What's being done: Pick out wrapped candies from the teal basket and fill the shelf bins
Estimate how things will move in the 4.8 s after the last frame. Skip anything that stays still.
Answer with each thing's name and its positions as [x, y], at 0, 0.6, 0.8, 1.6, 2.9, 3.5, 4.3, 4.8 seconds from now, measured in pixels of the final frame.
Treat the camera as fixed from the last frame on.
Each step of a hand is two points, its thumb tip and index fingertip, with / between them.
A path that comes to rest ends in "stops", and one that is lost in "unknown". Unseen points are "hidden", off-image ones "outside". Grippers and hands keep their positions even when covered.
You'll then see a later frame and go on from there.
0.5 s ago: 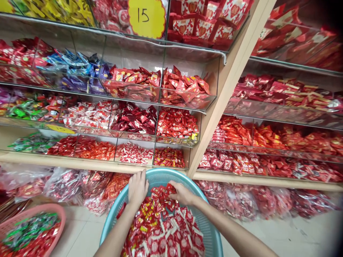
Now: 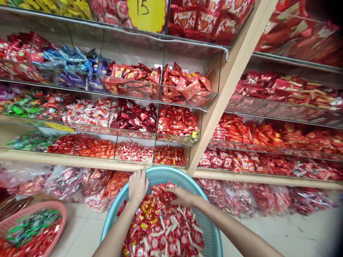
teal plastic basket: [162, 221] [162, 221] [162, 221] [160, 215] [161, 212] [161, 213] [161, 214] [161, 216]
handful of red wrapped candies: [169, 194] [169, 198] [169, 199] [171, 183] hidden hidden hidden hidden
small bunch of red candies: hidden hidden hidden hidden hidden hidden [165, 165] [158, 185]
right hand: [172, 205]/[166, 198] [171, 214]/[167, 200] [171, 212]/[169, 204] [169, 189]/[167, 178] [176, 127]/[171, 119] [175, 127]/[172, 121] [165, 172]/[161, 162] [161, 190]/[156, 184]

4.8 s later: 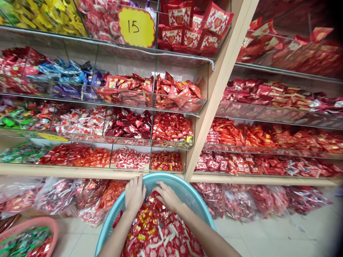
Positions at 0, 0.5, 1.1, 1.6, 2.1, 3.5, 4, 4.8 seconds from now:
small bunch of red candies: [155, 193] [157, 191] [160, 196] [164, 191] [164, 167] hidden hidden hidden
right hand: [158, 197]/[153, 191] [157, 194]/[154, 190] [158, 200]/[159, 198] [164, 190]/[162, 190] [165, 168]/[162, 165] [156, 137]/[155, 134] [155, 138]/[157, 136] [154, 133]/[156, 132]

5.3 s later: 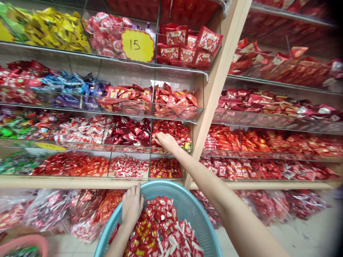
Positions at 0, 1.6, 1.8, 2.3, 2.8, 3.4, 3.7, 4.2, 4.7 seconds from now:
teal plastic basket: [158, 231] hidden [150, 233] [149, 245] [151, 249] [153, 249] [153, 250] [152, 246] [152, 239]
small bunch of red candies: hidden [165, 191] [160, 195] [155, 196] [164, 197] [163, 195] [158, 198] [157, 202] hidden
right hand: [155, 138]/[157, 137] [163, 193]/[163, 193] [157, 197]/[159, 198] [153, 199]/[155, 198] [160, 201]/[163, 201] [161, 197]/[160, 199] [158, 201]/[154, 196] [158, 205]/[160, 206] [164, 143]/[167, 138]

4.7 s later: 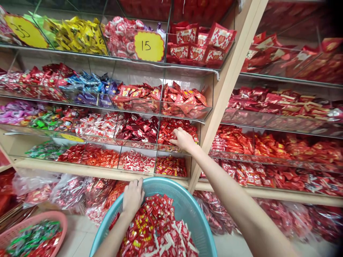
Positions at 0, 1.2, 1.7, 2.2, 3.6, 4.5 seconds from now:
right hand: [170, 140]/[173, 136] [167, 141]/[170, 137] [168, 138]/[170, 136] [168, 136]/[170, 134] [167, 135]/[170, 136] [177, 124]/[179, 127]

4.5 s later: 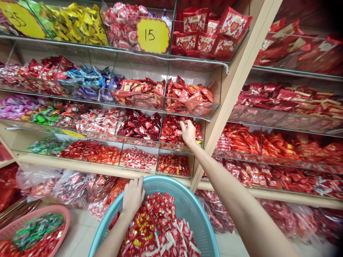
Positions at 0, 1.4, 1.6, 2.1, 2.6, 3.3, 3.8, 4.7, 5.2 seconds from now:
teal plastic basket: [154, 228] [155, 232] [155, 231] [155, 229] [156, 229] [156, 233] [157, 237] [154, 227] [154, 226]
small bunch of red candies: [183, 122] [150, 184] [153, 189] [156, 193] [165, 191] [159, 192] [153, 206] hidden hidden
right hand: [181, 122]/[182, 125] [149, 188]/[148, 189] [152, 192]/[154, 194] [157, 197]/[156, 192] [163, 189]/[162, 188] [161, 192]/[162, 189] [152, 213]/[151, 205] [182, 138]/[189, 134] [184, 137]/[191, 132]

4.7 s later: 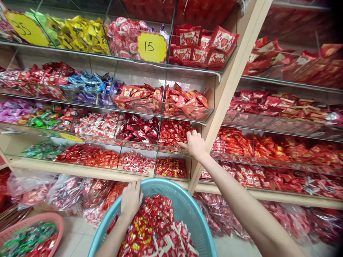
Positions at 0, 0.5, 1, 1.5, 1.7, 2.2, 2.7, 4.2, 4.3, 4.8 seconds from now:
right hand: [180, 141]/[187, 137] [181, 140]/[188, 135] [182, 139]/[184, 134] [183, 140]/[183, 134] [183, 142]/[183, 134] [184, 140]/[182, 134] [184, 139]/[182, 137] [182, 134]/[182, 130] [180, 134]/[180, 131] [178, 141]/[177, 136]

